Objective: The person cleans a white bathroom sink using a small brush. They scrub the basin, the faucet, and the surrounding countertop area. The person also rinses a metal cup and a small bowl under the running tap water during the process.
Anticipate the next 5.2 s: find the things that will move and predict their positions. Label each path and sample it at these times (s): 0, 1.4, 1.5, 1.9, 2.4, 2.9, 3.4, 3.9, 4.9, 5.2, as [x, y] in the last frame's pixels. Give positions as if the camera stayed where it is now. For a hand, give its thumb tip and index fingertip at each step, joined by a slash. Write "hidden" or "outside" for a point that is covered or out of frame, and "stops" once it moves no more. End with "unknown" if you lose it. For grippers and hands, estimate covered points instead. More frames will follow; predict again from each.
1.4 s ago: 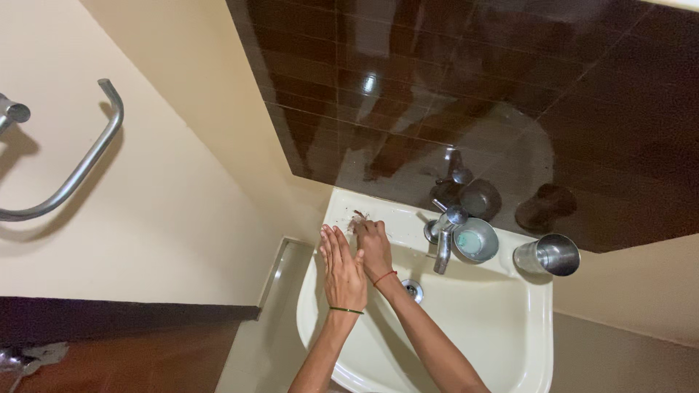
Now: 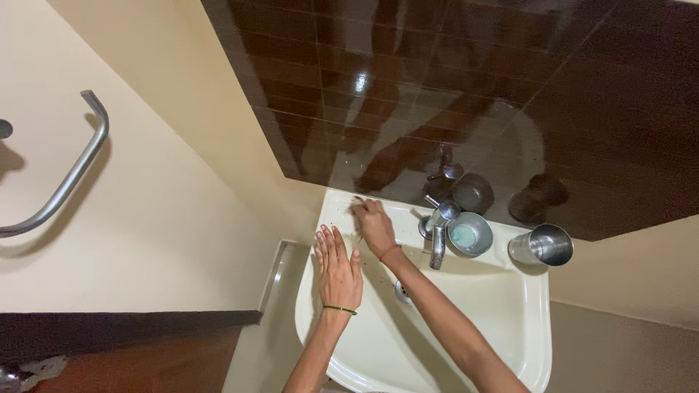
small brown fibre scrub brush: [358, 207] [373, 219] [375, 231] [381, 216] [358, 228] [401, 238] [397, 252] [447, 280] [425, 274] [425, 268]
left hand: [356, 250]/[333, 227] [362, 262]/[333, 228] [363, 261]/[333, 228] [360, 266]/[332, 230] [357, 269]/[331, 232] [361, 269]/[332, 233] [370, 271]/[346, 231] [386, 272]/[373, 231] [390, 276]/[372, 235] [392, 277]/[374, 235]
right hand: [357, 218]/[353, 208] [375, 236]/[371, 225] [378, 249]/[371, 234] [379, 229]/[378, 217] [361, 251]/[354, 232] [398, 258]/[395, 242] [396, 268]/[393, 251] [443, 296]/[444, 282] [428, 265]/[430, 264] [435, 258]/[430, 254]

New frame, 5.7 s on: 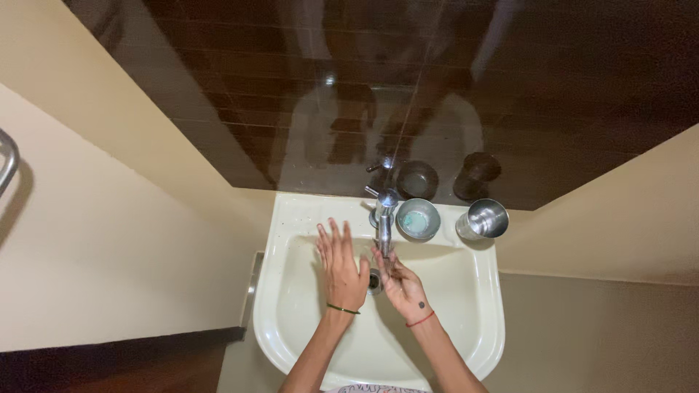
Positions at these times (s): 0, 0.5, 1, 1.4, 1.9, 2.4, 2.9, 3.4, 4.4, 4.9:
small brown fibre scrub brush: [384, 265] [413, 284] [411, 284] [417, 290] [406, 226] [399, 209] [396, 228] [400, 224] [354, 218] [361, 228]
small metal bowl with blue-green soap: [417, 219] [417, 219] [426, 215] [433, 224] [336, 229] [316, 213] [313, 208] [311, 208] [312, 214] [312, 214]
left hand: [364, 254]/[346, 221] [441, 244]/[423, 202] [436, 235]/[415, 201] [445, 249]/[416, 200] [352, 247]/[322, 224] [333, 228]/[305, 210] [330, 222]/[303, 205] [338, 226]/[302, 197] [330, 245]/[311, 220] [322, 242]/[311, 222]
right hand: [395, 259]/[387, 252] [422, 284]/[414, 277] [418, 288]/[412, 282] [422, 289]/[417, 282] [409, 233]/[410, 225] [397, 216]/[389, 208] [399, 241]/[398, 230] [403, 237]/[397, 224] [352, 243]/[353, 219] [358, 251]/[357, 226]

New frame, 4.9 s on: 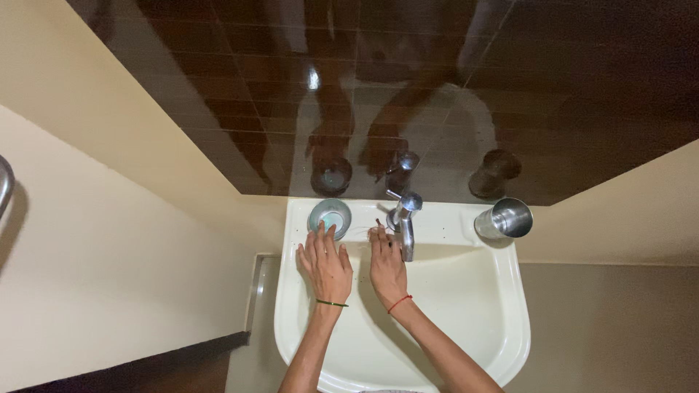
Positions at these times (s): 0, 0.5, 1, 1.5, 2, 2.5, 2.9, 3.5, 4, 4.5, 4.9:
small brown fibre scrub brush: [379, 229] [369, 223] [374, 228] [429, 227] [414, 220] [416, 215] [416, 220] [415, 228] [417, 220] [418, 222] [415, 227]
left hand: [342, 246]/[330, 225] [342, 247]/[333, 228] [340, 247]/[333, 228] [356, 242]/[353, 224] [410, 251]/[397, 236] [413, 254]/[381, 218] stops
right hand: [377, 253]/[375, 228] [371, 249]/[368, 223] [383, 258]/[370, 232] [420, 239]/[419, 223] [413, 215]/[411, 210] [415, 215]/[410, 208] [408, 214]/[391, 204] [410, 231]/[413, 223] [412, 219]/[415, 215] [413, 220]/[414, 216] [413, 226]/[413, 223]

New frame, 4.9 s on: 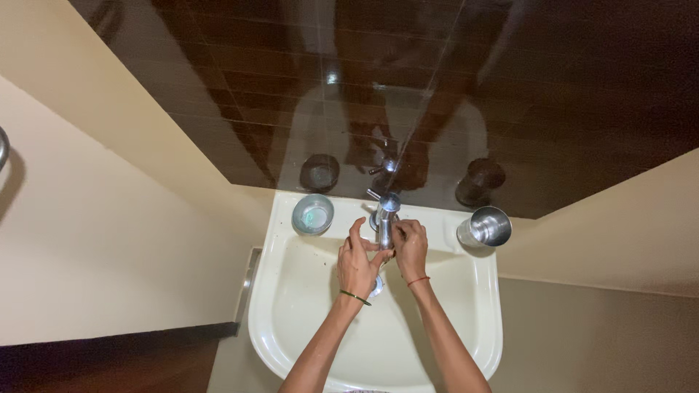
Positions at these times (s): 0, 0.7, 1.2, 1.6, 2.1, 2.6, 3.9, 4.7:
small brown fibre scrub brush: [396, 228] [398, 220] [372, 223] [351, 226] [360, 227] [369, 229] [418, 232] [440, 278]
stainless steel cup: [486, 228] [486, 228] [486, 228] [486, 228] [486, 228] [486, 228] [486, 228] [472, 219]
left hand: [391, 254]/[361, 218] [388, 255]/[364, 218] [372, 252]/[354, 222] [341, 245]/[321, 221] [333, 244]/[316, 221] [334, 245]/[317, 222] [363, 255]/[357, 226] [475, 246]/[471, 212]
right hand: [394, 227]/[395, 224] [395, 217]/[397, 215] [369, 271]/[370, 260] [353, 234]/[360, 220] [355, 232]/[366, 223] [357, 248]/[366, 229] [416, 254]/[411, 234] [443, 284]/[436, 275]

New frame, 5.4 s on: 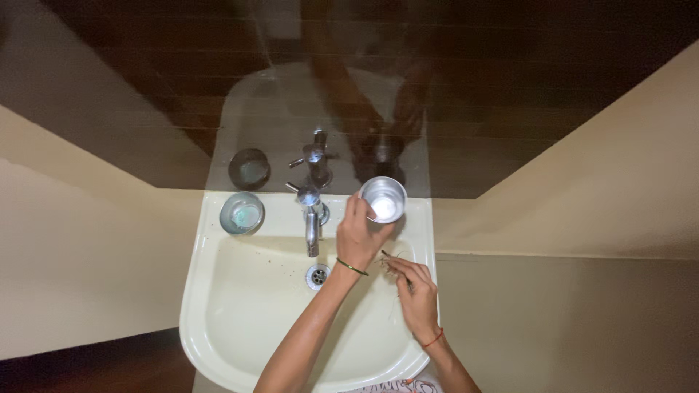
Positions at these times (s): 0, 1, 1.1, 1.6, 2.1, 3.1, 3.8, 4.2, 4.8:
small brown fibre scrub brush: [388, 264] [392, 229] [386, 222] [395, 210] [406, 223] [412, 211] [427, 209] [426, 232] [396, 216]
stainless steel cup: [382, 202] [354, 206] [353, 205] [353, 207] [356, 205] stops
left hand: [390, 226]/[369, 214] [366, 223]/[344, 218] [366, 223]/[344, 218] [367, 221]/[343, 220] [367, 226]/[346, 219] [362, 243]/[329, 219] [350, 239]/[321, 214] [349, 241]/[321, 215] [348, 240]/[325, 217]
right hand: [400, 275]/[391, 262] [400, 240]/[398, 225] [390, 231]/[389, 219] [393, 218]/[389, 210] [406, 232]/[399, 224] [413, 220]/[405, 212] [427, 216]/[421, 208] [428, 243]/[423, 229] [399, 225]/[391, 217]

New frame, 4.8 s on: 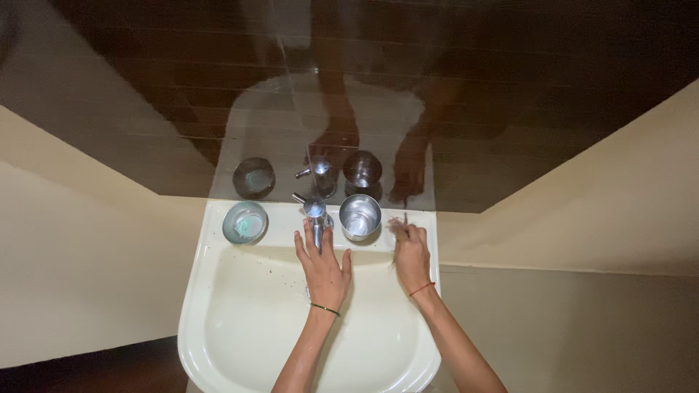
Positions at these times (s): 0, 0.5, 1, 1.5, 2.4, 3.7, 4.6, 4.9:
small brown fibre scrub brush: [399, 227] [408, 228] [402, 238] [400, 240] [397, 240] [379, 247] [424, 229] [426, 269]
left hand: [349, 251]/[327, 226] [349, 250]/[316, 225] [348, 251]/[314, 226] [347, 249]/[314, 227] [341, 249]/[315, 228] [329, 251]/[315, 228] stops
right hand: [401, 237]/[394, 227] [410, 238]/[402, 226] [406, 252]/[398, 242] [402, 252]/[396, 244] [400, 253]/[393, 243] [379, 260]/[374, 247] [428, 240]/[419, 229] [430, 280]/[422, 269]

